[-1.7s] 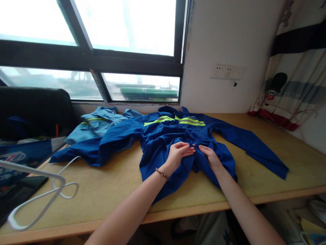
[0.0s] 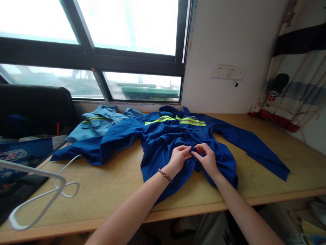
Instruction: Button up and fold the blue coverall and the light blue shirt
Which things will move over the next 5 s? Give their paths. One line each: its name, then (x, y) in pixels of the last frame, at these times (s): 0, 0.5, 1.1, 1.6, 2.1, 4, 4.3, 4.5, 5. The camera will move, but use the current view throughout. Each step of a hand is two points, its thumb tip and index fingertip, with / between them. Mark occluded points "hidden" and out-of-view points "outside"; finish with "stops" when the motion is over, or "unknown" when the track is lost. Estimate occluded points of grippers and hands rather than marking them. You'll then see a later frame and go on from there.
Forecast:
dark blue coverall with reflective stripes: (182, 142) (182, 141) (182, 140) (181, 140) (184, 142) (193, 173) (193, 173) (189, 166) (185, 156)
left hand: (192, 147)/(190, 149) (191, 150)/(187, 148) (192, 149)/(186, 148) (196, 152)/(190, 149) (192, 161)/(189, 160) unknown
right hand: (193, 152)/(195, 149) (193, 153)/(194, 149) (193, 152)/(191, 153) (198, 148)/(196, 153) (210, 163)/(207, 160) unknown

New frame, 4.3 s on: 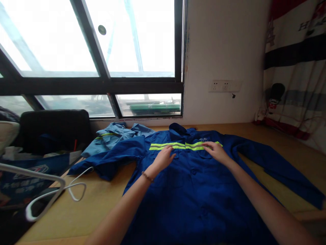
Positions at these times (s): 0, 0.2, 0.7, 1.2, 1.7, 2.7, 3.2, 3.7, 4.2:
dark blue coverall with reflective stripes: (195, 185) (192, 180) (189, 169) (189, 171) (188, 171) (188, 169) (187, 172) (189, 173) (192, 174)
left hand: (175, 155)/(175, 151) (179, 144)/(177, 141) (178, 144)/(175, 140) (178, 144)/(177, 137) (177, 144)/(175, 136) unknown
right hand: (206, 147)/(203, 145) (187, 136)/(184, 136) (191, 122)/(192, 123) (191, 128)/(192, 127) (180, 140)/(177, 138) (181, 134)/(183, 131) (208, 134)/(208, 134) unknown

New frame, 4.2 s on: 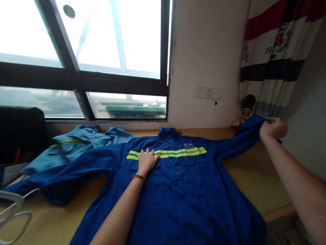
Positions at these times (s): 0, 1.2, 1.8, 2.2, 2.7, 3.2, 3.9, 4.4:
dark blue coverall with reflective stripes: (173, 188) (168, 190) (172, 190) (169, 189) (169, 189) (170, 189) (165, 196) (177, 188)
left hand: (160, 155)/(154, 150) (140, 149)/(141, 151) (135, 147)/(132, 143) (141, 153)/(139, 152) (103, 148)/(95, 149) (75, 166)/(70, 165) (189, 180)/(197, 167) (140, 150)/(137, 148)
right hand: (268, 124)/(270, 119) (191, 156)/(194, 147) (219, 155)/(219, 152) (185, 158)/(182, 151) (188, 159)/(190, 153) (188, 158)/(190, 153) (203, 148)/(193, 147) unknown

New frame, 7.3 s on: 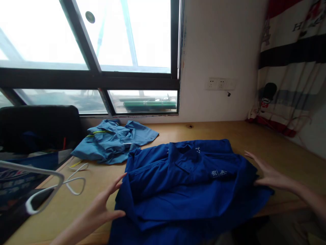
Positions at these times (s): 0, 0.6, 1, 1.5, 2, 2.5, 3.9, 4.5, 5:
dark blue coverall with reflective stripes: (188, 187) (187, 194) (189, 193) (191, 192) (193, 192) (193, 189) (193, 189) (193, 189) (193, 187)
left hand: (122, 205)/(125, 177) (126, 189)/(129, 186) outside/(135, 218) (123, 227)/(141, 211) (179, 238)/(185, 233) (186, 198)/(182, 194) (168, 188)/(168, 178) (189, 204)/(196, 191) (185, 205)/(186, 213)
right hand: (254, 180)/(245, 154) (241, 166)/(239, 165) (263, 191)/(255, 184) (277, 213)/(255, 197) (222, 237)/(211, 230) (210, 186)/(211, 184) unknown

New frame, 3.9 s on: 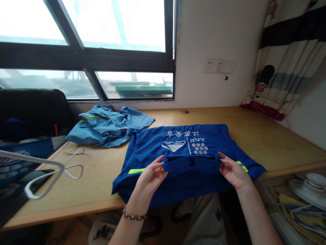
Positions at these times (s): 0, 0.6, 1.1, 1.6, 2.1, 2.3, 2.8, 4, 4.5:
dark blue coverall with reflective stripes: (187, 163) (187, 162) (187, 161) (188, 160) (187, 161) (187, 160) (189, 162) (209, 153) (209, 152)
left hand: (164, 163)/(164, 155) (183, 174)/(189, 163) (179, 175)/(181, 181) (186, 178)/(185, 175) (185, 181)/(185, 161) (188, 175)/(184, 156) (141, 188)/(139, 170) (163, 134)/(164, 132) (175, 143)/(175, 135)

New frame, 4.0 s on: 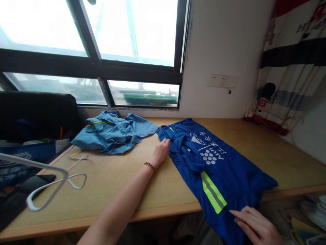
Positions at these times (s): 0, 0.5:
left hand: (169, 144)/(170, 142) (181, 154)/(181, 146)
right hand: (239, 223)/(233, 209) (202, 169)/(200, 157)

